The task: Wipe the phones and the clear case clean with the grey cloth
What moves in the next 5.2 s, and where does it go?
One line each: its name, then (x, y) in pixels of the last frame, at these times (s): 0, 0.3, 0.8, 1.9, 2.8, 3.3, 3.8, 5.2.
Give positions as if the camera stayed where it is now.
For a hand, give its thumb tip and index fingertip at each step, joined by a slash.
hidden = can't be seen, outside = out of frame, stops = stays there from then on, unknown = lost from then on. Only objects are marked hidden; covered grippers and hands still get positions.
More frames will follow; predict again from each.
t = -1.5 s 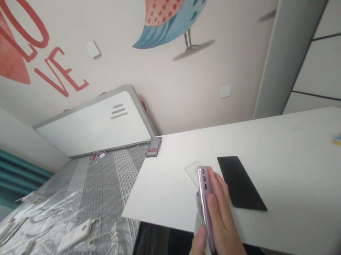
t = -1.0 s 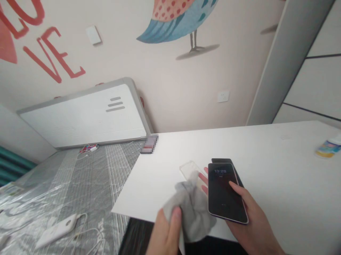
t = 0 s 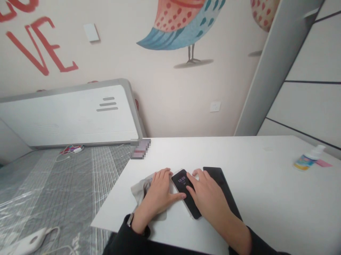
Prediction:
lilac phone: (186, 193) (187, 194) (191, 195) (181, 193) (179, 194) (175, 188) stops
clear phone case: (184, 199) (185, 199) (189, 193) (182, 195) (180, 197) (183, 192) (183, 192) hidden
grey cleaning cloth: (143, 194) (143, 194) (143, 194) (143, 194) (149, 198) (209, 222) (294, 211) (206, 214)
white phone with black screen: (221, 186) (221, 186) (221, 186) (221, 186) (221, 186) (221, 186) (224, 193) (216, 203)
left hand: (182, 195)/(175, 176) (178, 195)/(174, 177) (180, 196)/(166, 169) (189, 221)/(173, 187) (140, 191)/(134, 196) outside/(210, 254) (245, 254)/(238, 211) (198, 230)/(187, 193)
right hand: (191, 186)/(184, 178) (187, 185)/(183, 179) (189, 180)/(184, 171) (190, 214)/(185, 191) (187, 215)/(182, 201) unknown

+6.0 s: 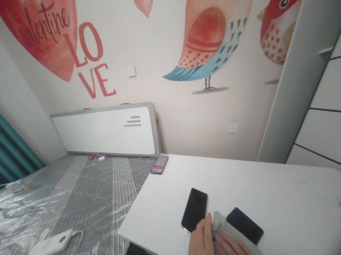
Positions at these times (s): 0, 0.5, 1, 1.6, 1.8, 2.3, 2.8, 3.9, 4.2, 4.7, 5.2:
grey cleaning cloth: hidden hidden (242, 224) (240, 245) (253, 233) (239, 244) (251, 245) (240, 249) (239, 247) (237, 252) (235, 248)
white phone with black screen: (241, 228) (234, 236) (226, 244) (253, 230) (225, 244) (222, 240) (218, 236) (245, 226) (247, 223) (242, 233) (248, 231)

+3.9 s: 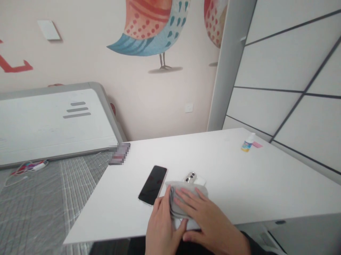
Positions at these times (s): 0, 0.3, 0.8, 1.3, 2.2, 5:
grey cleaning cloth: (186, 202) (187, 200) (186, 204) (185, 202) (184, 201) (191, 185)
right hand: (180, 237)/(174, 196) (180, 232)/(174, 193) (182, 227)/(172, 200) (187, 217)/(178, 191) (180, 226)/(171, 195) (183, 203)/(181, 178)

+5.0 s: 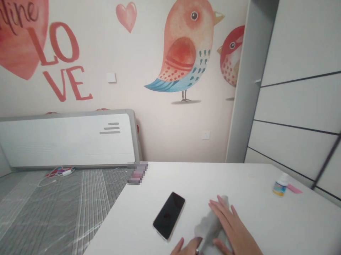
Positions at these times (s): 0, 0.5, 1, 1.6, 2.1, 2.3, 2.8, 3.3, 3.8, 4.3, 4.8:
grey cleaning cloth: (214, 225) (204, 230) (199, 246) (200, 236) (202, 237) (209, 230) (200, 233) (200, 246) (209, 224) (203, 241) (208, 225)
white phone with black screen: hidden outside (213, 210) (211, 210) (213, 209) (197, 247) outside (213, 217) (200, 242) (217, 214) (208, 239)
right hand: (203, 248)/(202, 214) (202, 251)/(197, 215) outside/(193, 221) outside/(196, 217) outside/(191, 220) outside/(194, 215) outside/(192, 217) outside/(185, 227) (197, 245)/(199, 217) outside/(192, 236) (225, 233)/(204, 212)

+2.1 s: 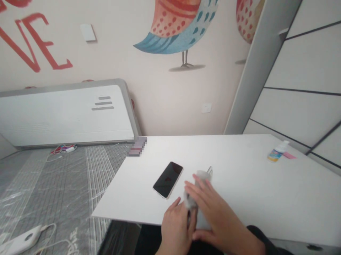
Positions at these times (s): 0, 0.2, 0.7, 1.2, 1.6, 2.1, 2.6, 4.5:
grey cleaning cloth: (197, 195) (203, 189) (195, 192) (194, 201) (204, 185) (197, 198) (204, 187) (202, 192)
white phone with black screen: (208, 173) (192, 201) (191, 213) (208, 179) (195, 198) (212, 177) (202, 197) hidden
left hand: (191, 208)/(196, 205) (191, 208)/(194, 203) (192, 207)/(193, 204) (192, 209)/(194, 212) (193, 208)/(195, 200) (194, 211)/(196, 200) (204, 198)/(209, 190) unknown
right hand: (193, 228)/(187, 182) (191, 218)/(190, 178) (192, 224)/(188, 180) (190, 237)/(182, 188) (192, 201)/(195, 179) (196, 213)/(187, 194) (220, 192)/(199, 176) (186, 216)/(189, 179)

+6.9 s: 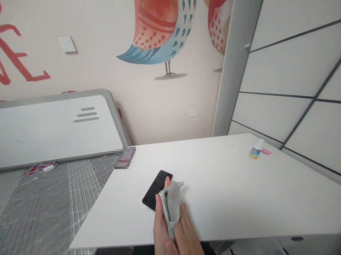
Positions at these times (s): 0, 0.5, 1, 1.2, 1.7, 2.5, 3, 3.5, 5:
lilac phone: (156, 190) (156, 190) (156, 190) (156, 190) (156, 190) (152, 189) (148, 189) (160, 191) (160, 191)
grey cleaning cloth: (174, 203) (169, 206) (202, 242) (222, 195) (220, 196) (218, 199) (215, 205) (196, 223) (200, 202)
white phone with black screen: (166, 207) (160, 212) (150, 206) (160, 202) (180, 194) (171, 192) (170, 190) (177, 182) (177, 182)
left hand: (158, 193)/(173, 182) (154, 197)/(165, 182) (134, 172)/(144, 161) unknown
right hand: (160, 236)/(167, 206) (155, 235)/(158, 202) (206, 230)/(204, 212) (223, 188)/(221, 183) (217, 186)/(214, 186) (215, 188)/(212, 189) (213, 192)/(208, 196) (204, 224)/(200, 211) (209, 208)/(201, 183)

